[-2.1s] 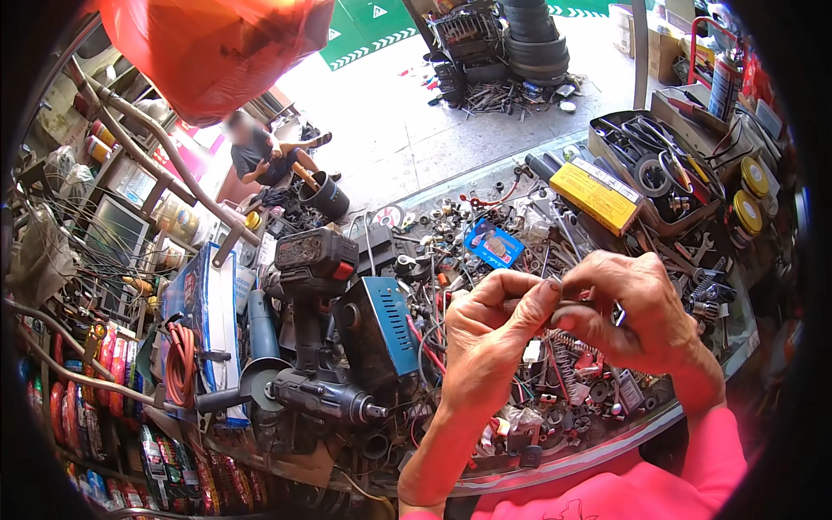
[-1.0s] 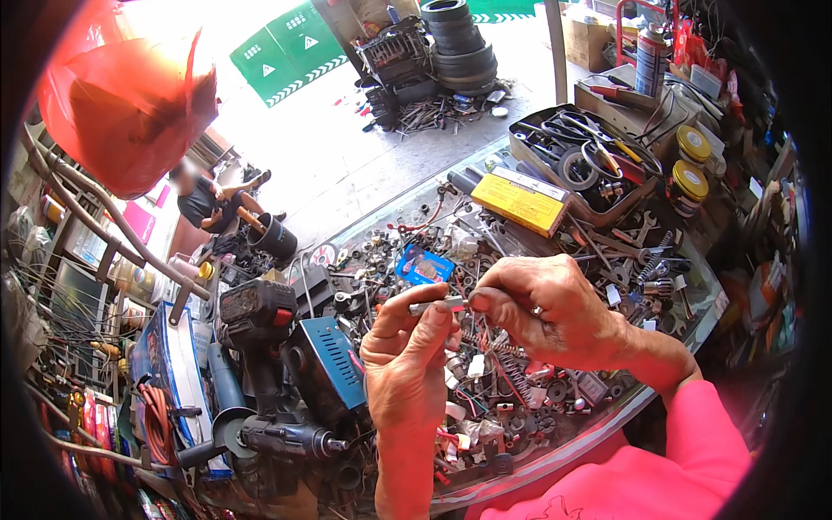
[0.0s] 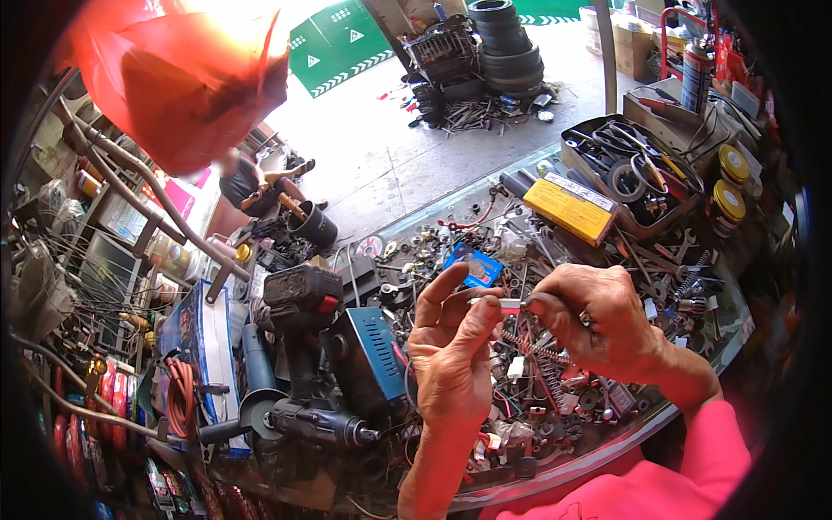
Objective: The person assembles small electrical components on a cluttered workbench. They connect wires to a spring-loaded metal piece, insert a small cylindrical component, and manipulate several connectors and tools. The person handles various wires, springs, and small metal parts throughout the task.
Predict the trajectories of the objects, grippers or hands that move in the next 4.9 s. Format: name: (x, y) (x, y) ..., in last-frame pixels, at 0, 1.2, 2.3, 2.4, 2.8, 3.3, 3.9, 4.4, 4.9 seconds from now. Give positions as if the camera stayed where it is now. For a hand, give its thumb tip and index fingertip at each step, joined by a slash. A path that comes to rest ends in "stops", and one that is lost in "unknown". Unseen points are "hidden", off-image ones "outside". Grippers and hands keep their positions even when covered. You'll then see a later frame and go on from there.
silver hexagonal metal sleeve: (503, 304) (493, 297) (481, 296) (482, 295) (490, 297) (522, 315) (515, 312) hidden hidden
left hand: (480, 305)/(459, 266) (491, 304)/(471, 262) (462, 304)/(455, 269) (461, 303)/(456, 270) (468, 304)/(468, 271) (517, 319)/(510, 300) (504, 312)/(506, 301) (502, 309)/(509, 301) (495, 306)/(504, 299)
right hand: (537, 305)/(542, 304) (536, 304)/(541, 298) (534, 313)/(544, 288) (535, 314)/(544, 287) (535, 308)/(545, 291) (539, 310)/(562, 305) (534, 316)/(543, 296) (531, 316)/(550, 307) (531, 315)/(542, 304)

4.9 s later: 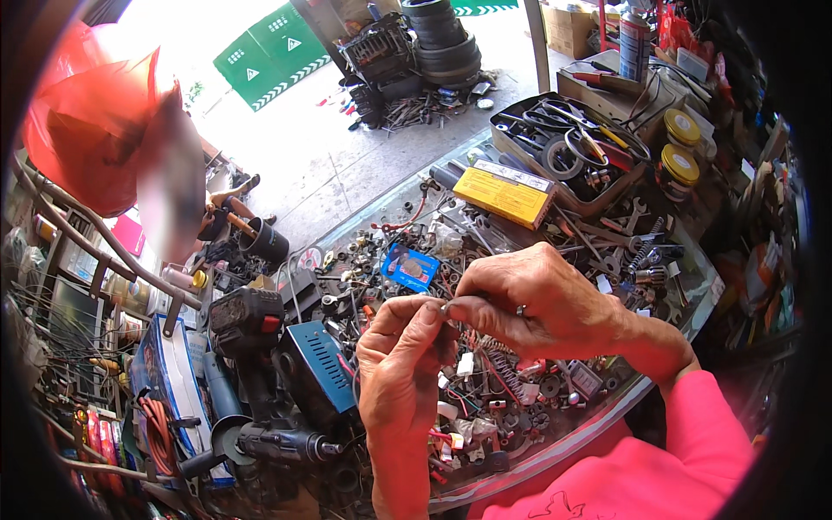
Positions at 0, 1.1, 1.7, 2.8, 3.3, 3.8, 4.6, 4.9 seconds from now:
small brass-coloured bolt: hidden (446, 286) (436, 296) hidden (527, 300) (526, 296) (537, 270) (540, 278)
left hand: (423, 310)/(433, 301) (413, 310)/(417, 291) (399, 311)/(413, 289) (426, 346)/(417, 340) (452, 359)/(450, 337) (456, 358)/(455, 342) stops
right hand: (461, 316)/(474, 302) (471, 281)/(490, 286) (463, 301)/(478, 293) (553, 276)/(549, 265) (543, 312)/(535, 286) (543, 305)/(542, 289) (553, 277)/(555, 267) (553, 290)/(552, 276)

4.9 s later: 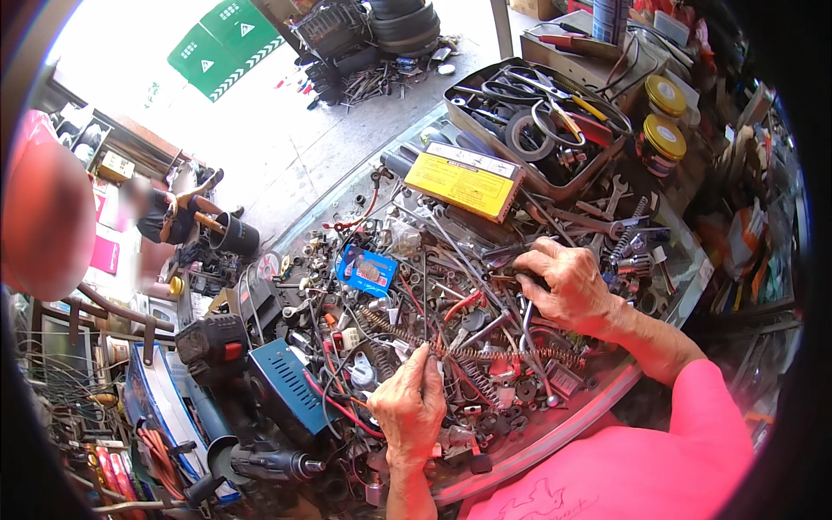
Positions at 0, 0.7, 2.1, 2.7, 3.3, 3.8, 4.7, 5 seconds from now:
small brass-coloured bolt: (508, 270) (545, 185) (482, 306) (515, 312) (510, 321) (520, 321) (525, 329) (522, 329)
left hand: (429, 363)/(423, 348) (419, 354)/(414, 343) (479, 315)/(471, 306) (508, 313)/(507, 329) (504, 334)/(500, 338) (507, 333)/(497, 327) (526, 339)/(508, 333) (528, 336)/(509, 328)
right hand: (524, 282)/(521, 267) (554, 193)/(557, 185) (502, 310)/(490, 296) (529, 317)/(520, 306) (532, 319)/(511, 303) (541, 315)/(528, 316) (542, 312)/(537, 313) (541, 311)/(533, 307)

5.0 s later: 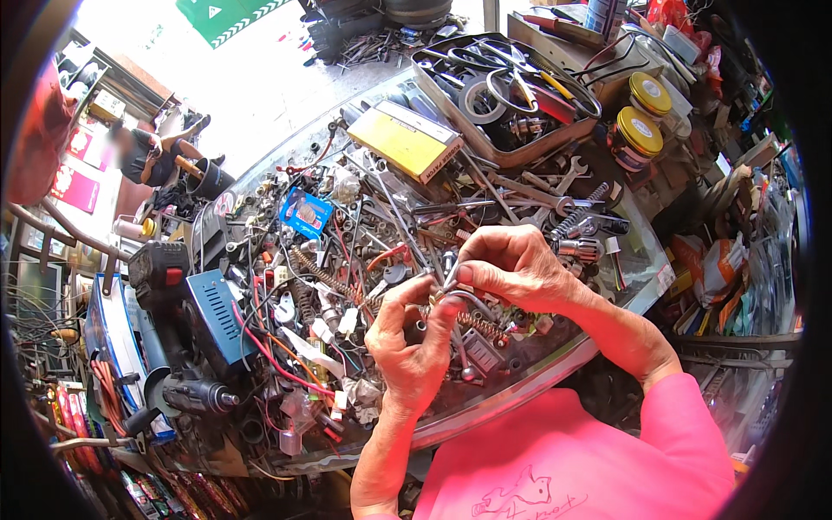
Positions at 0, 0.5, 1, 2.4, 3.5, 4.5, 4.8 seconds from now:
left hand: (448, 300)/(429, 289) (434, 299)/(418, 283) (425, 293)/(417, 287) (422, 298)/(371, 247) (440, 303)/(419, 265) (438, 303)/(430, 290) (434, 304)/(430, 285)

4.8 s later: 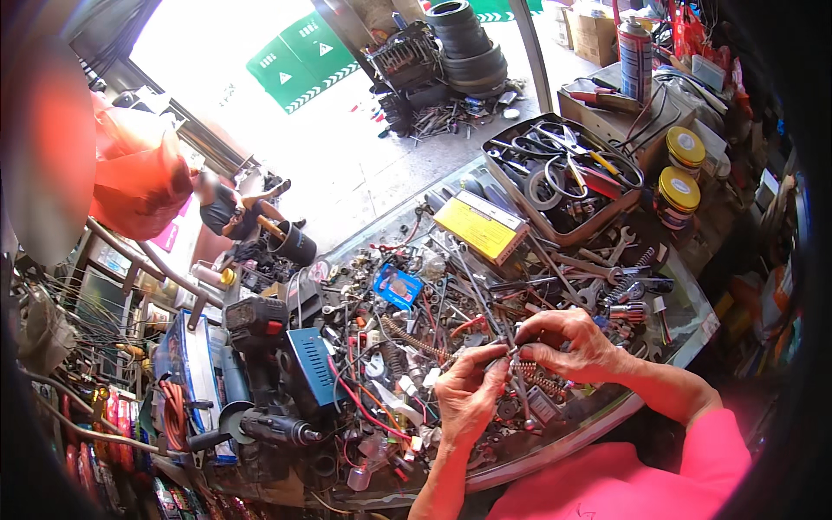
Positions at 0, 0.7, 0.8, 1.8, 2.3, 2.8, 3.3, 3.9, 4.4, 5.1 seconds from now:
silver hexagonal metal sleeve: hidden (498, 368) (497, 369) (495, 367) (491, 365) (490, 364) (479, 360) (467, 356) stops
small brass-coloured bolt: hidden (516, 357) (516, 358) (511, 357) (508, 356) (508, 354) (510, 354) (491, 343) (487, 346) (484, 347)
left hand: (506, 364)/(503, 349) (511, 369)/(508, 353) (512, 369)/(509, 353) (510, 368)/(505, 353) (504, 362)/(499, 351) (502, 362)/(496, 350) (498, 356)/(494, 348) (477, 353)/(465, 344) (449, 342)/(456, 343) (448, 344)/(449, 344)
right hand: (526, 352)/(520, 339) (523, 349)/(539, 352) (524, 349)/(540, 353) (523, 353)/(538, 354) (522, 358)/(523, 345) (522, 354)/(524, 344) (523, 348)/(531, 349) (538, 317)/(535, 301) (534, 313)/(544, 311) (552, 278)/(552, 266)

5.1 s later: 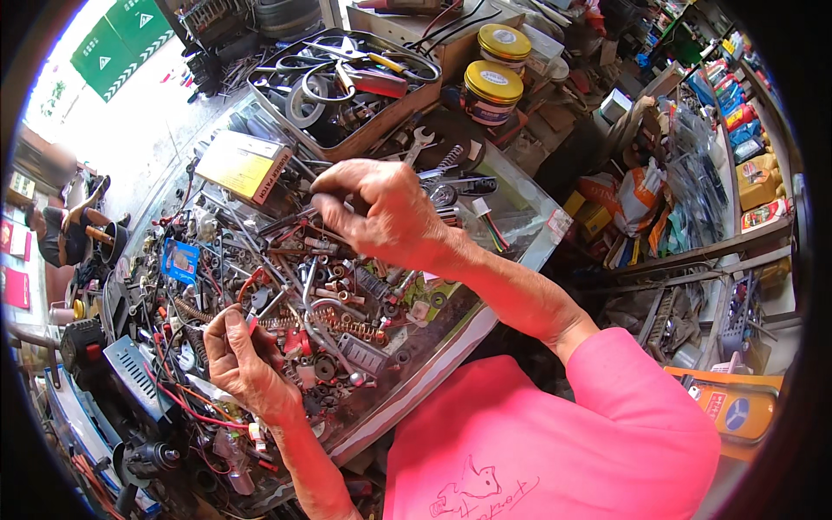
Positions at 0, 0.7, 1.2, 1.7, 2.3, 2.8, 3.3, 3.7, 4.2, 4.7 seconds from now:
long coiled metal spring: (282, 322) (282, 322) (233, 324) (230, 303) (255, 290) (278, 278) stops
left hand: (229, 314)/(234, 313) (220, 311)/(227, 309) (182, 328)/(186, 325) (212, 322)/(213, 320) (138, 350)/(141, 347) (59, 364)/(68, 356) (46, 404)/(51, 388) (59, 364)/(70, 361) (65, 360)/(77, 357) (72, 352)/(84, 352)
right hand: (322, 204)/(321, 189) (408, 277)/(406, 266) (286, 332)/(268, 309) (298, 344)/(269, 325) (307, 328)/(295, 309) (281, 370)/(251, 362) (264, 363)/(263, 355) (282, 372)/(273, 362) (273, 382)/(268, 373) (261, 383)/(253, 374)

